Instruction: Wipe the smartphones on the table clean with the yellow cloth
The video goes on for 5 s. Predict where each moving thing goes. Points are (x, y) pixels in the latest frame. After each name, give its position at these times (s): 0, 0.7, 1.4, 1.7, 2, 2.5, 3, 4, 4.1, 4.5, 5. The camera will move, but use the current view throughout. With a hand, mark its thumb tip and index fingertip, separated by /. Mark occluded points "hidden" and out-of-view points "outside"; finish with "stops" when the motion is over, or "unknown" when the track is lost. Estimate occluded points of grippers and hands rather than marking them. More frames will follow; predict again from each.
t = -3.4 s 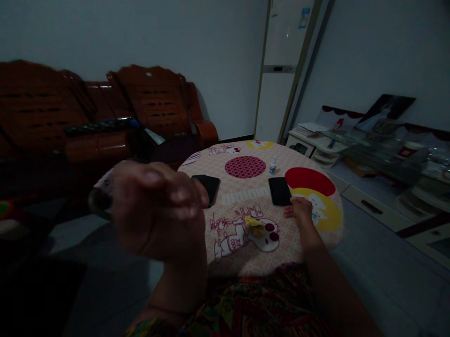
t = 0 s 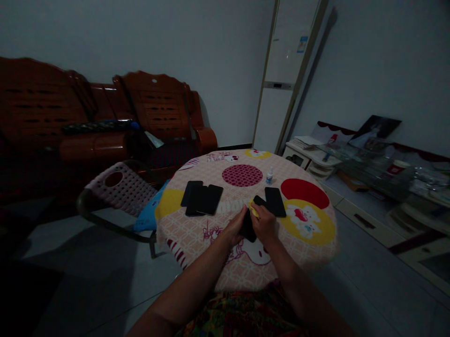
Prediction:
yellow cloth: (254, 211) (264, 205) (266, 206) (256, 216) (263, 206) (246, 218) (244, 216) (246, 221) (247, 220) (251, 215) (247, 217)
blue-backed smartphone: (252, 219) (251, 217) (250, 217) (250, 216) (252, 219) (251, 215) (249, 213) (241, 207) (242, 208) (247, 213) (250, 213)
left hand: (246, 206)/(257, 211) (245, 205)/(259, 210) (243, 205)/(259, 212) (243, 205)/(256, 211) (247, 206)/(259, 211) (240, 203)/(253, 212) (235, 201)/(251, 210) (233, 202)/(245, 203) (235, 202)/(245, 204) (238, 203)/(250, 208) (239, 202)/(250, 210)
right hand: (254, 212)/(250, 204) (265, 206)/(262, 200) (267, 207)/(263, 201) (258, 216)/(253, 211) (265, 207)/(261, 200) (249, 220)/(242, 212) (247, 217)/(241, 208) (250, 222)/(243, 215) (251, 220)/(244, 213) stops

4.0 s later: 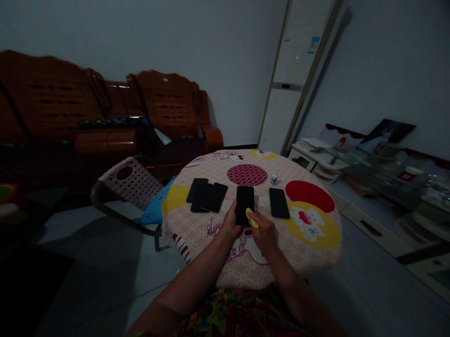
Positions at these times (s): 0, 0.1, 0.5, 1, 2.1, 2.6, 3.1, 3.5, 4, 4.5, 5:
yellow cloth: (252, 218) (253, 217) (258, 213) (253, 215) (261, 203) (269, 204) (261, 210) (256, 221) (251, 227) (244, 225) (255, 212)
blue-backed smartphone: (245, 206) (246, 207) (251, 212) (253, 213) (253, 219) (254, 216) (251, 213) (249, 212) (247, 210) (248, 208) (254, 216)
left hand: (237, 201)/(249, 202) (239, 201)/(249, 204) (242, 202)/(253, 207) (244, 201)/(254, 209) (248, 201)/(260, 212) (246, 201)/(261, 210) (241, 200)/(254, 206) (239, 200)/(251, 205) (235, 199)/(251, 202) (236, 198)/(254, 203) (247, 201)/(259, 211)
right hand: (253, 222)/(246, 214) (255, 220)/(248, 212) (258, 217)/(252, 208) (256, 219)/(250, 210) (262, 206)/(257, 197) (269, 204)/(265, 198) (259, 212)/(255, 206) (255, 224)/(250, 216) (251, 232)/(245, 223) (244, 229)/(237, 221) (257, 214)/(250, 205)

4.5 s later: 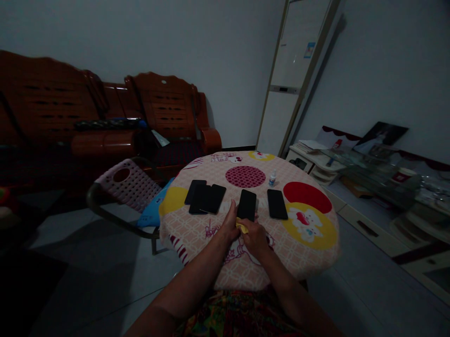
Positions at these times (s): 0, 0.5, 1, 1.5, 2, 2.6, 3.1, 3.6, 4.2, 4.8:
yellow cloth: (242, 227) (253, 214) (267, 206) (257, 215) (245, 229) (264, 205) (245, 226) (254, 225) (264, 220) (261, 222)
blue-backed smartphone: (246, 210) (252, 217) (253, 221) (250, 217) (249, 214) (251, 220) (249, 215) (245, 212) (248, 215) (251, 217)
left hand: (234, 200)/(252, 205) (245, 203)/(257, 212) (250, 207)/(261, 219) (242, 203)/(255, 211) (239, 202)/(254, 209) (246, 205)/(260, 215) (241, 203)/(253, 211) (239, 204)/(249, 207) (249, 209)/(251, 211) (252, 213)/(254, 214)
right hand: (242, 231)/(235, 223) (255, 215)/(248, 207) (267, 207)/(263, 202) (257, 218)/(253, 212) (247, 234)/(239, 226) (264, 207)/(260, 200) (247, 232)/(239, 221) (255, 228)/(249, 220) (262, 221)/(260, 215) (259, 223)/(257, 215)

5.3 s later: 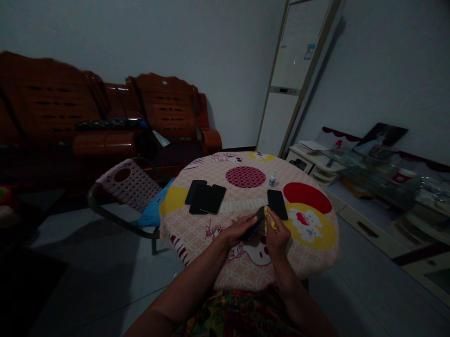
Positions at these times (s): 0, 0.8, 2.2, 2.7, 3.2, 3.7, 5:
yellow cloth: (270, 218) (264, 216) (260, 213) (259, 214) (259, 210) (262, 208) (259, 213)
left hand: (258, 218)/(263, 221) (254, 215)/(261, 223) (248, 210)/(259, 217) stops
right hand: (268, 219)/(267, 211) (262, 216)/(259, 207) (259, 213)/(254, 206) (258, 214)/(253, 207) (259, 211)/(254, 203) (262, 207)/(257, 201) (257, 212)/(253, 207)

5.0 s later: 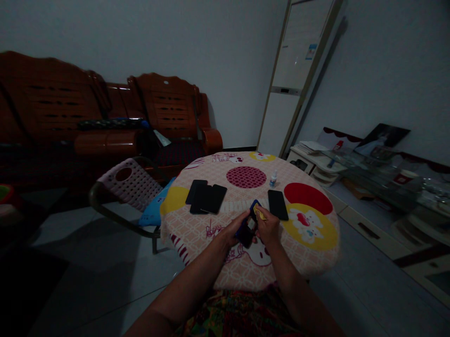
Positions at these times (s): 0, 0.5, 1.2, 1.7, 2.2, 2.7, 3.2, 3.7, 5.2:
blue-backed smartphone: (250, 224) (250, 224) (251, 224) (250, 226) (250, 224) (250, 223) (247, 220) (244, 216) (248, 219)
left hand: (250, 211)/(260, 218) (250, 211)/(260, 218) (251, 211)/(260, 217) (252, 212)/(261, 219) (251, 210)/(258, 218) (251, 211)/(261, 218) (245, 207)/(259, 216) (240, 205)/(255, 213) (245, 206)/(255, 213)

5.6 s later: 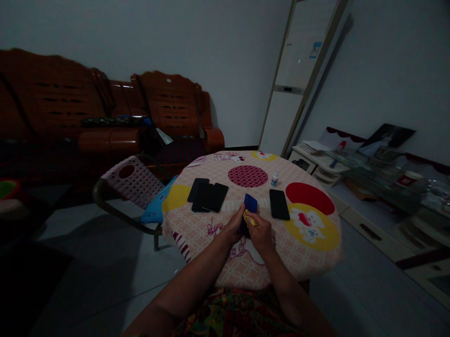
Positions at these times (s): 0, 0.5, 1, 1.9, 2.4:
left hand: (244, 204)/(256, 211) (244, 203)/(253, 211) (242, 203)/(255, 209) (236, 201)/(250, 204) (240, 203)/(251, 205)

